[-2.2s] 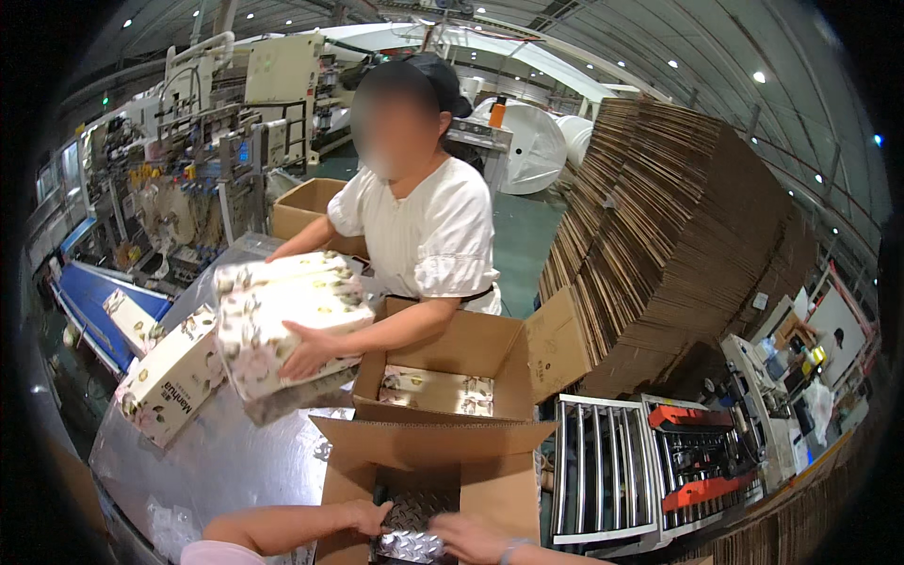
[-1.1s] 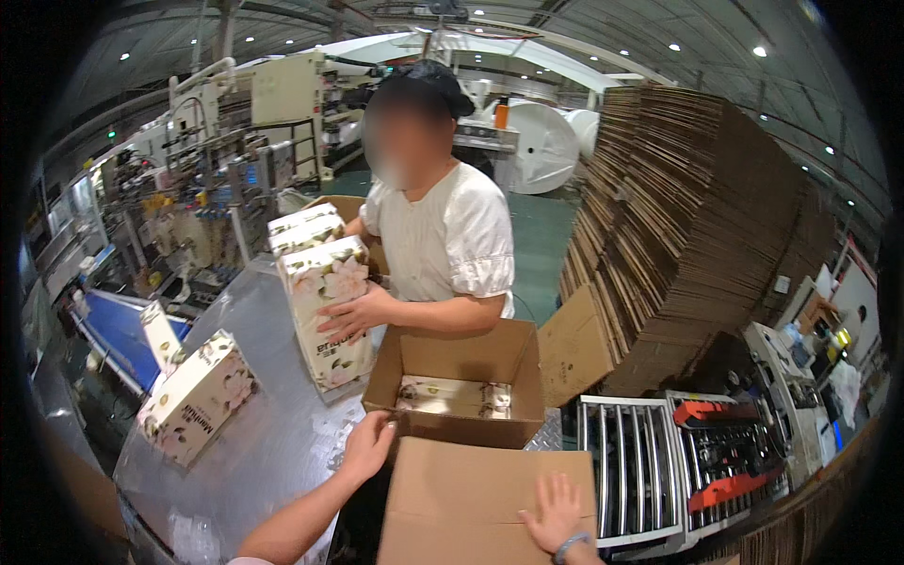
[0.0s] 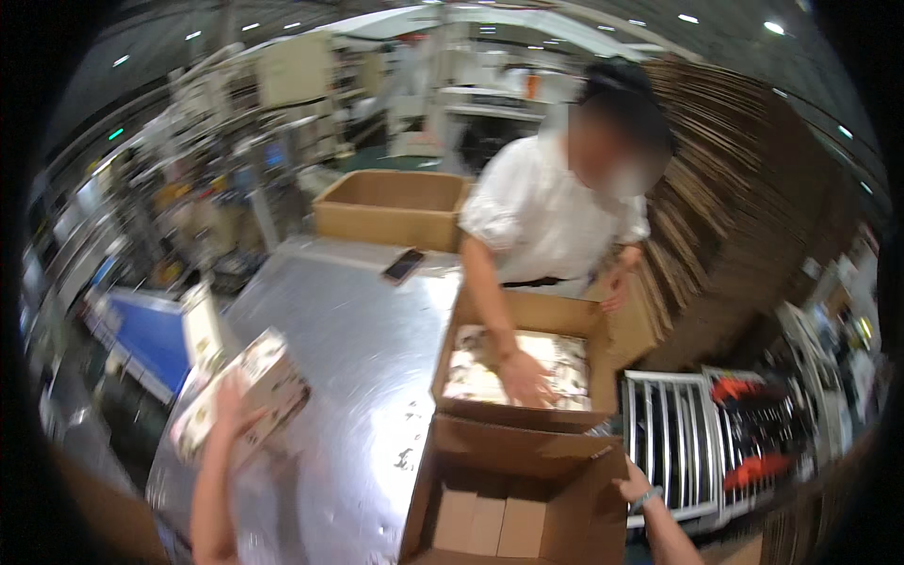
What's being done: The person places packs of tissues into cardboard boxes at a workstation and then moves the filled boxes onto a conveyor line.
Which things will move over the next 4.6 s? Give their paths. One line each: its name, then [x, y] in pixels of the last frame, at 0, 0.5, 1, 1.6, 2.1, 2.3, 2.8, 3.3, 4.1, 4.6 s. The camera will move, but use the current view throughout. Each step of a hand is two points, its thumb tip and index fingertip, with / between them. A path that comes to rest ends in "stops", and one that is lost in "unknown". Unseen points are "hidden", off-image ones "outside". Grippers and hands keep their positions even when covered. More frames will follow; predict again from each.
brown cardboard box: [511, 501] [534, 504] [490, 498] [496, 502] [519, 498] [522, 492] [513, 493] stops
floral tissue pack: [243, 400] [270, 410] [299, 411] [514, 552] [493, 549] stops
pair of floral tissue packs: [202, 328] [202, 328] [202, 328] [202, 328] [202, 328] [202, 328] [257, 376] [326, 433] [499, 503] [502, 503]
left hand: [264, 412]/[235, 367] [264, 435]/[247, 375] [282, 467]/[268, 397] [491, 563]/[529, 550] [525, 463]/[521, 439] [281, 360]/[244, 334] [250, 382]/[215, 356] [287, 442]/[279, 410] [537, 553]/[563, 502] [481, 534]/[495, 516]
right hand: [611, 481]/[614, 451] [618, 486]/[619, 461] [590, 480]/[594, 454] [605, 470]/[615, 451] [628, 471]/[631, 457] [632, 474]/[641, 453] [368, 381]/[373, 341] [338, 465]/[344, 435] outside/[490, 558] [489, 543]/[493, 537]

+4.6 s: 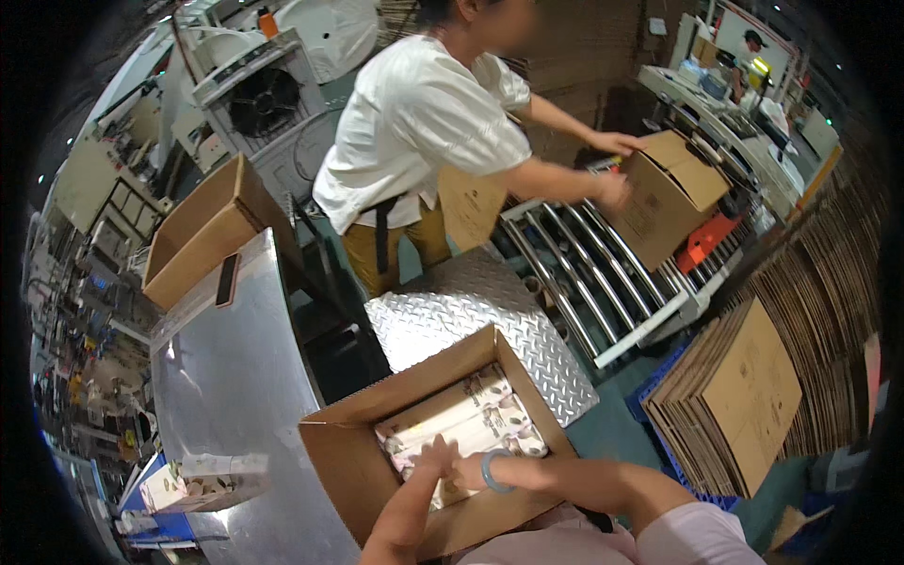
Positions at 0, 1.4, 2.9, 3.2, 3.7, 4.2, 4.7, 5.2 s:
pair of floral tissue packs: [455, 424] [398, 522] [434, 429] [443, 467] stops
three floral tissue packs: hidden [198, 486] [198, 486] [198, 486] [198, 486] [242, 462] [221, 464] [293, 516]
left hand: [455, 468]/[457, 442] outside [446, 451]/[446, 440] [459, 446]/[456, 442] [474, 427]/[470, 425] [183, 481]/[170, 489] [201, 497]/[178, 486] [242, 557]/[236, 548]
right hand: [454, 485]/[458, 472] [448, 491]/[424, 480] [489, 413]/[486, 415] [490, 417]/[488, 407] [467, 429]/[467, 418] [250, 445]/[215, 406] [206, 453]/[180, 411] [272, 484]/[288, 452]

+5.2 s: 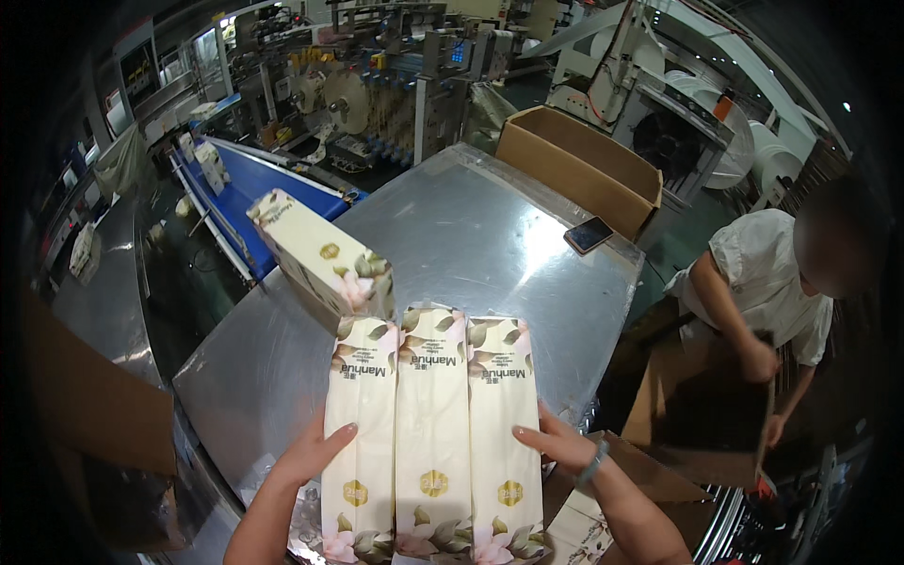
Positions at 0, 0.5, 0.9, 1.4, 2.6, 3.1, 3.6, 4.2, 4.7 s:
brown cardboard box: [629, 508] [629, 508] [629, 508] [629, 508] [629, 508] [619, 533] [607, 520] [595, 511] [597, 506]
three floral tissue packs: [432, 438] [504, 433] [723, 503] [630, 561] [627, 551] [702, 564] [702, 564] hidden hidden
left hand: [358, 425]/[341, 393] [370, 473]/[362, 408] [711, 534]/[718, 461] [652, 516]/[644, 489] [567, 537]/[581, 509] [578, 522]/[546, 476] [631, 506]/[633, 481] [554, 535]/[574, 514] [550, 533]/[568, 518]
right hand: [516, 432]/[524, 410] [595, 524]/[585, 470] outside outside unknown

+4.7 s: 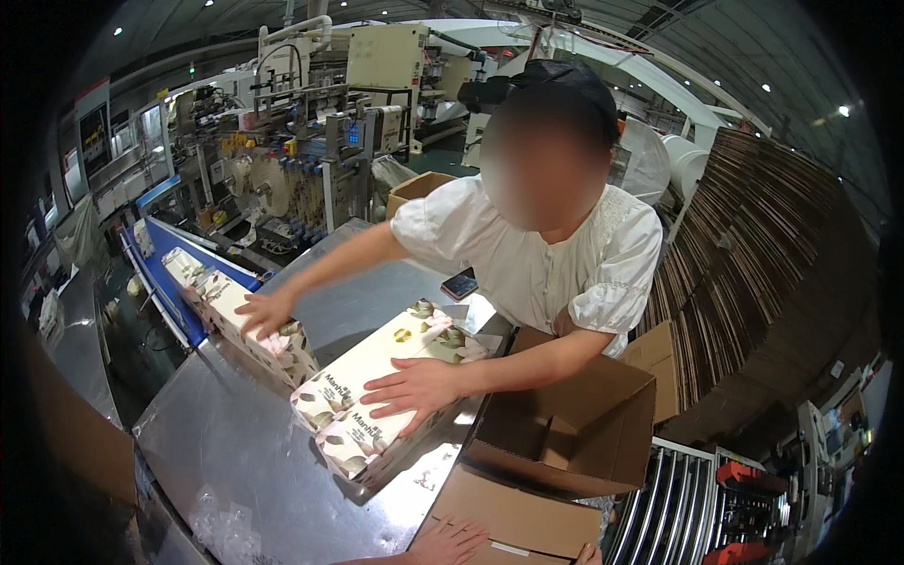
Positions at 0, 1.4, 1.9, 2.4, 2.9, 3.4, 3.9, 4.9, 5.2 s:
brown cardboard box: [511, 525] [507, 536] [517, 544] [696, 524] [769, 486] [784, 510] [784, 510] hidden hidden
brown cardboard box: hidden hidden hidden hidden hidden outside outside outside [557, 551]
left hand: [468, 555]/[482, 539] [469, 553]/[480, 536] [450, 522]/[451, 502] [599, 541]/[578, 531] [725, 475]/[722, 460] outside [578, 555]/[564, 550] outside/[530, 561] outside
right hand: [587, 545]/[590, 547] [587, 544]/[586, 550] [591, 551]/[587, 555] [718, 487]/[711, 495] [752, 478]/[762, 465] outside outside unknown

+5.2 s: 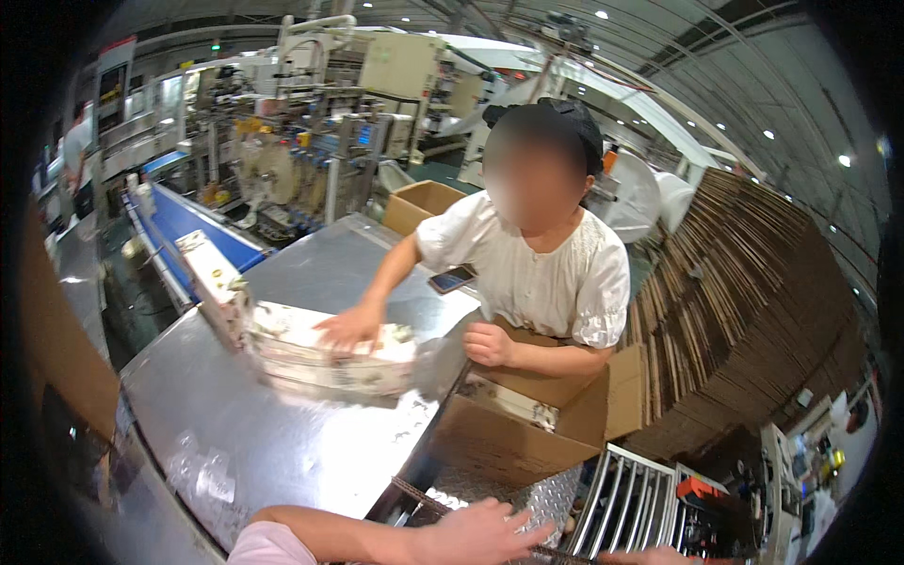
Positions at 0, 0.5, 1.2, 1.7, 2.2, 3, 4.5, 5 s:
brown cardboard box: [508, 537] [528, 498] [504, 494] [489, 511] [564, 515] [477, 508] [455, 496] [463, 505]
floral tissue pack: hidden hidden [192, 223] [192, 223] [192, 223] [244, 289] [435, 543] [442, 544]
left hand: [526, 555]/[543, 524] [500, 475]/[494, 451] [596, 455]/[605, 426] [518, 471]/[509, 467] [485, 520]/[484, 516] [280, 297]/[264, 273] [423, 562]/[443, 552] [378, 375]/[371, 356]
right hand: outside/[616, 554] [642, 547]/[640, 553] [507, 539]/[502, 538] [549, 512]/[570, 487] [628, 535]/[638, 521] [564, 508]/[574, 497] [552, 506]/[566, 487] [557, 508]/[574, 484]

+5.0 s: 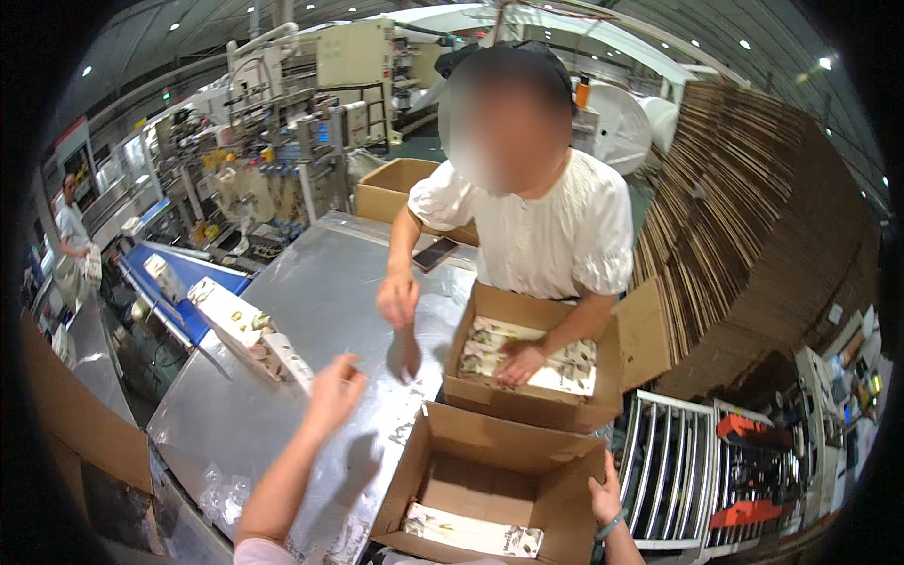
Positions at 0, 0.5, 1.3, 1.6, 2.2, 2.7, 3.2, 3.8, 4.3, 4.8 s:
brown cardboard box: [494, 487] [524, 489] [494, 464] stops
pair of floral tissue packs: [233, 325] [232, 327] [203, 317] [294, 348] [305, 387] [573, 484] [513, 478] [549, 490] [543, 496] [504, 478]
left hand: [365, 379]/[356, 360] [256, 316]/[242, 314] [203, 317]/[184, 305] [246, 302]/[244, 303] [279, 426]/[282, 399] [437, 552]/[451, 466] [514, 518]/[530, 464] [430, 494]/[479, 455] [529, 486]/[555, 450] [480, 460]/[484, 442]
right hand: [588, 481]/[605, 452] [613, 484]/[633, 463] [341, 456]/[379, 414] [339, 436]/[368, 400] [335, 441]/[364, 405] [515, 556]/[503, 527] [458, 546]/[456, 532] [466, 557]/[462, 528] [436, 553]/[425, 536] [493, 524]/[503, 516]

